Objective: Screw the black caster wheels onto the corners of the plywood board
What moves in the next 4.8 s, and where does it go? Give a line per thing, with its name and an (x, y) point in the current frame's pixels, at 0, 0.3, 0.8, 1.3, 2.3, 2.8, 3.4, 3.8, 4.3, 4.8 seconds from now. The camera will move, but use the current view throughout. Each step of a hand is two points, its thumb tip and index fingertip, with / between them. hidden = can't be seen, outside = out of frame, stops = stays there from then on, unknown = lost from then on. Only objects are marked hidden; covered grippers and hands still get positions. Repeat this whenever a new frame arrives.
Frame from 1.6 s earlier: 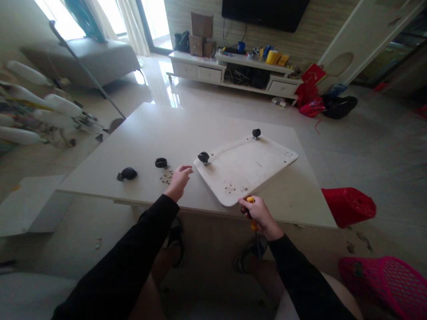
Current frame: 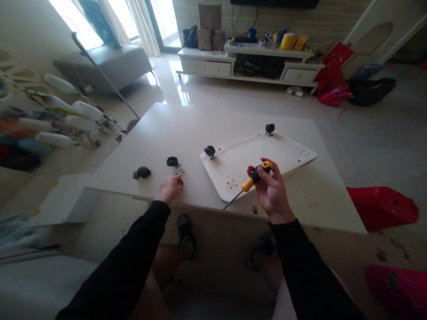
yellow and black screwdriver: (249, 184) (254, 176) (260, 173) (261, 172) (270, 174) (273, 174) (273, 175) (287, 176) stops
small metal screw: hidden hidden (222, 177) (224, 175) (232, 178) (234, 179) (236, 182) (249, 185) stops
left hand: (182, 187)/(182, 186) (197, 179)/(196, 179) (223, 180)/(219, 176) (225, 177)/(225, 173) (233, 180)/(232, 175) (235, 181)/(233, 177) stops
right hand: (258, 168)/(263, 161) (268, 161)/(273, 160) (279, 163)/(284, 168) (281, 162)/(287, 168) (294, 161)/(294, 170) (296, 161)/(297, 170) (294, 163)/(294, 168) (306, 163)/(309, 166) (310, 165)/(313, 169) (309, 165)/(311, 169)

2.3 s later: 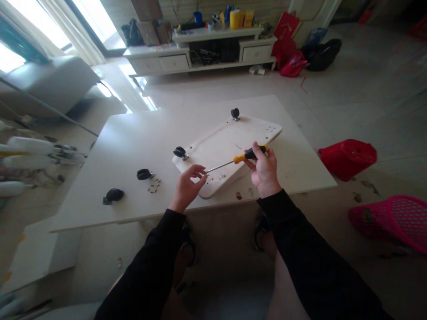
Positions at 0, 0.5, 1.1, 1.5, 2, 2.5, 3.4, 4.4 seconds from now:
yellow and black screwdriver: (238, 158) (240, 158) (242, 158) (253, 155) (256, 156) (256, 155) (236, 144) (228, 147)
small metal screw: (205, 172) (206, 173) (209, 176) (222, 175) (224, 175) (224, 175) (228, 173) (224, 177)
left hand: (206, 175)/(204, 170) (208, 175)/(206, 171) (210, 177)/(208, 173) (209, 177)/(205, 170) (208, 177)/(206, 171) (209, 177)/(207, 172) (212, 179)/(212, 175) (211, 179)/(211, 174)
right hand: (253, 140)/(260, 148) (254, 139)/(262, 147) (255, 141)/(259, 145) (265, 138)/(271, 141) (269, 139)/(275, 142) (268, 139)/(274, 142) (236, 133)/(243, 114) (226, 136)/(233, 115)

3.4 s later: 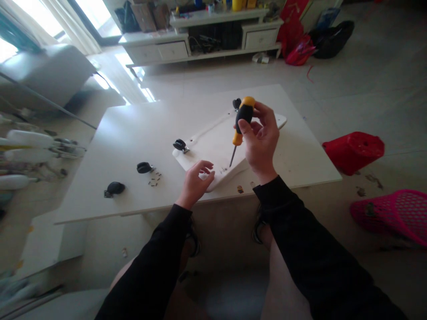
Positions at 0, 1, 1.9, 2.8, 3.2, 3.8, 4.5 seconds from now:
yellow and black screwdriver: (239, 135) (231, 138) (224, 138) stops
left hand: (213, 172)/(213, 169) (212, 172)/(213, 167) (213, 172)/(213, 168) (213, 173)/(215, 168) (216, 176)/(219, 174) (222, 181)/(226, 173) (221, 181)/(226, 173)
right hand: (239, 122)/(248, 102) (229, 126)/(237, 103) (217, 126)/(224, 102) (221, 126)/(227, 103) stops

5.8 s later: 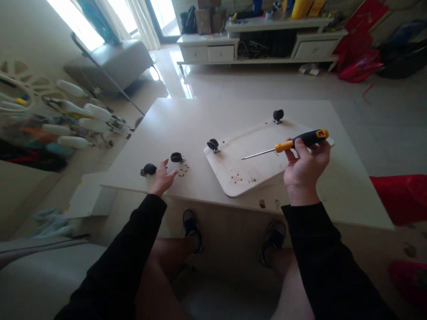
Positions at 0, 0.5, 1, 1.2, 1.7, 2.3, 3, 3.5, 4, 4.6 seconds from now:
yellow and black screwdriver: (286, 146) (289, 147) (292, 146) (292, 146) (281, 146) (269, 146) (261, 148) (257, 147) (249, 147) (247, 147)
black caster wheel: (177, 157) (181, 156) (186, 154) (225, 168) (241, 177) stops
small metal screw: (243, 159) (247, 159) (249, 158) (249, 160) (248, 168) (250, 173) (249, 176) (251, 176) hidden hidden
right hand: (296, 140)/(312, 138) (301, 140)/(317, 139) (306, 140)/(322, 138) (304, 139)/(320, 137) (291, 138)/(303, 130) (272, 138)/(285, 123) (260, 142)/(271, 125) (257, 145)/(263, 121) (248, 146)/(249, 116) (245, 145)/(244, 118)

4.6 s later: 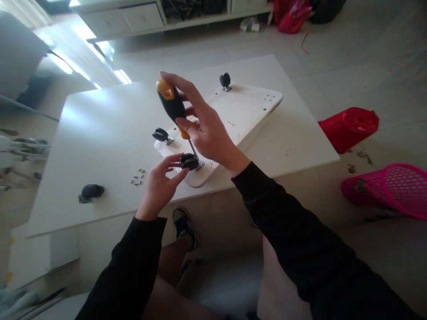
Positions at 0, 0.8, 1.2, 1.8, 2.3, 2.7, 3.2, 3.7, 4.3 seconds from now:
yellow and black screwdriver: (180, 124) (177, 119) (181, 115) (169, 121) (170, 122) (173, 120) (171, 120) (172, 119) (179, 114)
right hand: (176, 121)/(155, 82) (175, 105)/(152, 87) (168, 105)/(163, 87) (174, 102)/(141, 86) (178, 97)/(147, 88) (181, 99)/(153, 88) (177, 101)/(148, 89) (175, 101)/(149, 89) (176, 100)/(159, 91)

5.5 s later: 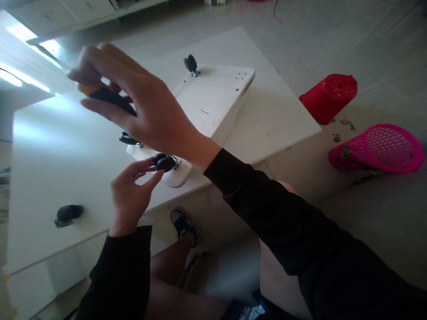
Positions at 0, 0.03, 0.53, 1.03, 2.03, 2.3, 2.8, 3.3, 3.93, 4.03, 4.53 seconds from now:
yellow and black screwdriver: (120, 105) (118, 105) (112, 116) (114, 111) (122, 109) (126, 109) (121, 112) (124, 119) (127, 117) (125, 117) (125, 110)
right hand: (100, 87)/(82, 77) (103, 87)/(79, 76) (111, 89)/(71, 84) (105, 100)/(78, 83) (108, 104)/(76, 59) (106, 94)/(83, 50) (115, 98)/(75, 53) (111, 101)/(84, 66) (117, 107)/(87, 74) (111, 108)/(90, 73) (118, 89)/(84, 69)

